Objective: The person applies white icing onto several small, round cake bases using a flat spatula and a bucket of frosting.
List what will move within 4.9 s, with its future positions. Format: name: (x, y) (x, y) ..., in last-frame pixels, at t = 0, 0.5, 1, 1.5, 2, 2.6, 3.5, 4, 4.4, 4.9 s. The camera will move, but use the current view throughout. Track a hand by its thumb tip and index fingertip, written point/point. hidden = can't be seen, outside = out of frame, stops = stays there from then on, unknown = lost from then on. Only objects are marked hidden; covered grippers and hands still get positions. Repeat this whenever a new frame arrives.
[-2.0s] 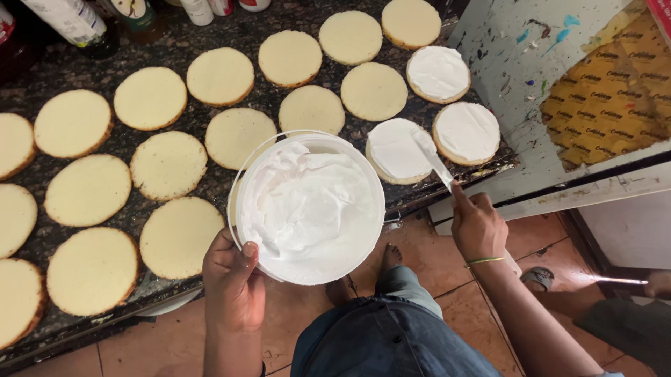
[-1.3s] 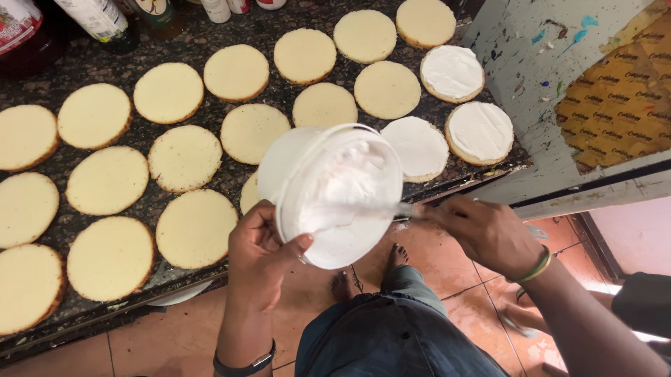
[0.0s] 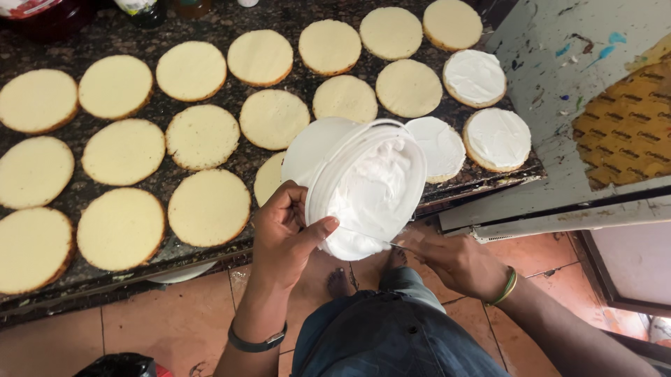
white plastic frosting bucket: (354, 186) (335, 148) (301, 145) (329, 163) (337, 174) (340, 160) (289, 163) (290, 159) (291, 155) (301, 148)
flat icing spatula with white handle: (407, 249) (391, 205) (440, 225) (404, 221) (400, 237) (407, 261) (408, 116) (402, 110) (407, 115) (402, 120)
left hand: (335, 220)/(319, 205) (322, 195)/(303, 184) (290, 195)/(271, 185) (319, 208)/(302, 200) (330, 216)/(312, 206) (325, 206)/(311, 191) (247, 212)/(239, 208) (243, 207)/(238, 196) (246, 199)/(238, 196) (255, 185)/(249, 171)
right hand: (426, 258)/(407, 244) (396, 222)/(397, 197) (452, 248)/(444, 226) (418, 240)/(403, 224) (400, 249)/(384, 230) (408, 262)/(388, 252) (411, 130)/(403, 112) (410, 126)/(405, 109) (417, 141)/(412, 119) (411, 140)/(401, 122)

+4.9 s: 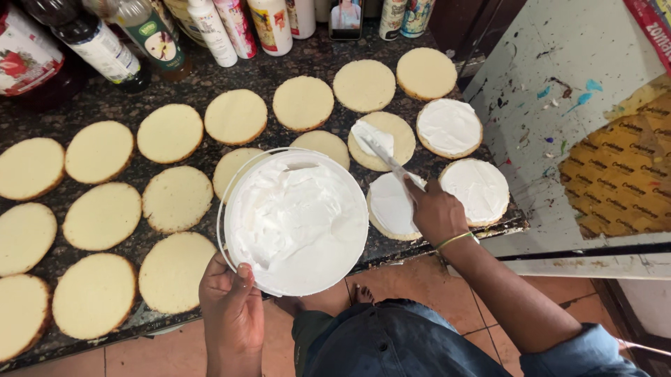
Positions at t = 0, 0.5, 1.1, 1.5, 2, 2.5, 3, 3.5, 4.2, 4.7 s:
flat icing spatula with white handle: (407, 177) (413, 174) (414, 196) (424, 203) (442, 200) (407, 197) (437, 202) (437, 217) (420, 181) (425, 211)
left hand: (247, 267)/(244, 247) (243, 266)/(241, 254) (241, 265)/(238, 256) (240, 266)/(239, 254) (242, 264)/(242, 250) (242, 270)/(240, 260) (238, 271)/(235, 260) (238, 269)/(238, 258) (239, 276)/(236, 266) (239, 272)/(237, 260)
right hand: (417, 198)/(406, 180) (418, 198)/(410, 180) (426, 211)/(415, 192) (429, 226)/(422, 205) (456, 223)/(452, 204) (412, 213)/(404, 194) (438, 228)/(432, 209) (448, 227)/(438, 208) (424, 197)/(421, 180) (436, 227)/(427, 211)

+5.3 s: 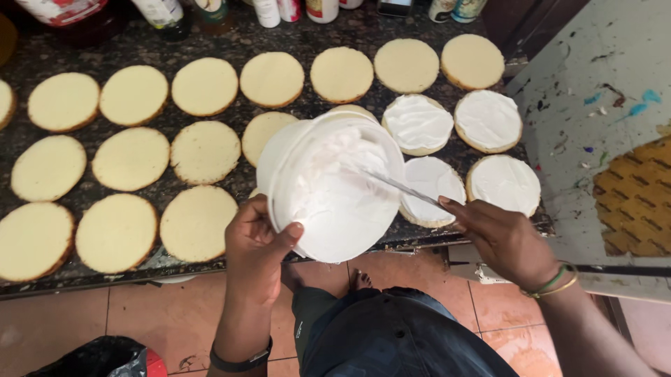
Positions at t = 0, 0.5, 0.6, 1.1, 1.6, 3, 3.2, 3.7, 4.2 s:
white plastic frosting bucket: (330, 186) (334, 193) (333, 194) (342, 181) (338, 191) (316, 157) (300, 148) (270, 134) (309, 141)
flat icing spatula with white handle: (440, 204) (445, 167) (443, 166) (404, 222) (417, 197) (392, 259) (408, 231) (401, 245) (374, 237)
left hand: (299, 228)/(285, 211) (330, 225)/(312, 215) (325, 228)/(309, 218) (311, 224)/(297, 212) (316, 230)/(300, 224) (307, 199)/(290, 191) (288, 195)/(271, 189) (264, 183)/(244, 183) (282, 192)/(269, 183)
right hand: (457, 227)/(442, 196) (452, 182)/(408, 165) (455, 184)/(412, 156) (417, 241)/(397, 217) (437, 216)/(416, 191) (403, 270)/(382, 249) (411, 261)/(400, 265) (410, 274)/(404, 243) (384, 243)/(384, 256)

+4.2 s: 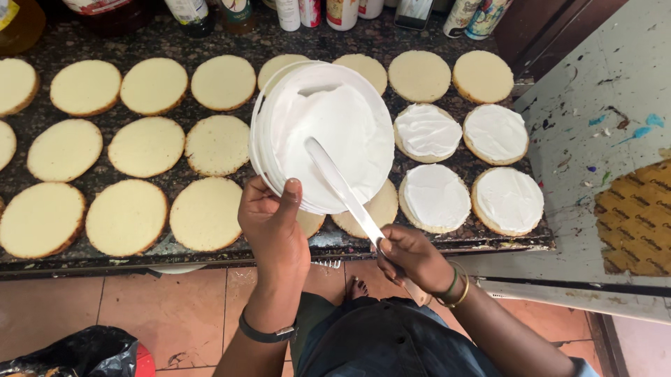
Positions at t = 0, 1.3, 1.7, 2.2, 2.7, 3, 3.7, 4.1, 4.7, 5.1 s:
white plastic frosting bucket: (323, 137) (315, 147) (273, 139) (283, 154) (293, 163) (289, 164) (277, 151) (252, 156) (261, 162) (266, 159)
flat icing spatula with white handle: (376, 237) (404, 246) (380, 245) (385, 216) (356, 251) (368, 246) (379, 271) (408, 259) (417, 259) (400, 272)
left hand: (294, 183)/(282, 175) (304, 188)/(288, 182) (278, 187)/(260, 184) (275, 200)/(260, 188) (276, 204)/(266, 191) (271, 203)/(260, 190) (246, 184)/(234, 174) (205, 187)/(199, 182) (211, 188)/(206, 182) (215, 183)/(210, 177)
right hand: (386, 243)/(385, 257) (411, 264)/(393, 242) (384, 266)/(383, 239) (405, 236)/(388, 209) (371, 272)/(359, 241) (387, 266)/(372, 237) (383, 293)/(367, 272) (411, 282)/(408, 258) (421, 283)/(420, 261) (401, 295)/(402, 270)

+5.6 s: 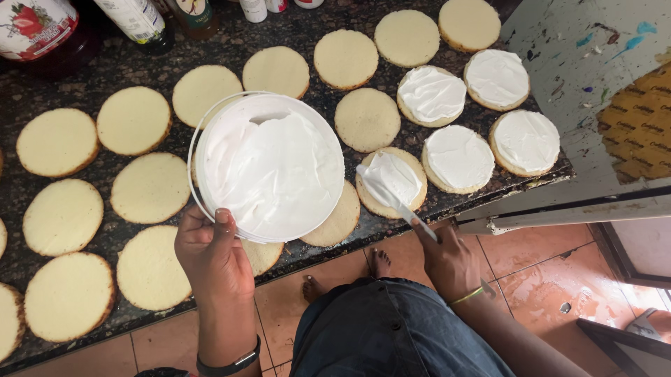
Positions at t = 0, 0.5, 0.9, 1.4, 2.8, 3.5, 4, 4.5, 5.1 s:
white plastic frosting bucket: (269, 168) (269, 170) (283, 165) (282, 167) (279, 172) (280, 171) (285, 172) (285, 175) (335, 188)
flat icing spatula with white handle: (417, 223) (437, 220) (432, 227) (448, 218) (404, 229) (437, 223) (430, 208) (443, 213) (408, 211)
left hand: (225, 211)/(219, 207) (225, 213)/(217, 208) (237, 207)/(229, 202) (236, 209)/(227, 204) (230, 217)/(224, 211) (226, 217)/(221, 213) (236, 216)/(229, 209) (235, 221)/(228, 210) (321, 232)/(303, 215)
right hand: (431, 243)/(415, 221) (441, 238)/(434, 222) (444, 250)/(439, 229) (452, 245)/(450, 236) (409, 248)/(401, 227) (447, 248)/(445, 228) (435, 233)/(435, 207) (449, 235)/(445, 217) (443, 224)/(401, 212)

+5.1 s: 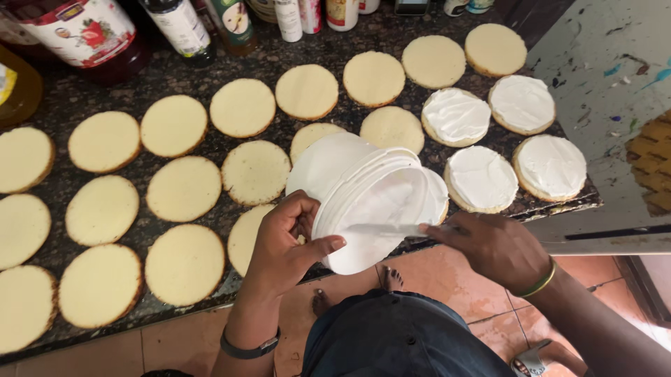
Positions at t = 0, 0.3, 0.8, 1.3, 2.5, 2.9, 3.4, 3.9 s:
white plastic frosting bucket: (359, 201) (344, 184) (339, 172) (315, 171) (327, 198) (310, 182) (271, 186) (270, 193)
flat icing spatula with white handle: (428, 229) (406, 255) (420, 259) (439, 244) (408, 255) (422, 276) (422, 154) (420, 166)
left hand: (343, 242)/(327, 225) (332, 225)/(315, 210) (324, 216)/(304, 199) (313, 220)/(293, 206) (325, 238)/(304, 228) (295, 221)/(277, 208) (238, 225)/(225, 220) (240, 234)/(225, 227)
right hand: (462, 244)/(420, 229) (440, 267)/(409, 243) (431, 277)/(406, 259) (447, 261)/(442, 241) (435, 265)/(406, 244) (428, 279)/(402, 266) (428, 174)/(423, 154) (431, 185)/(426, 165)

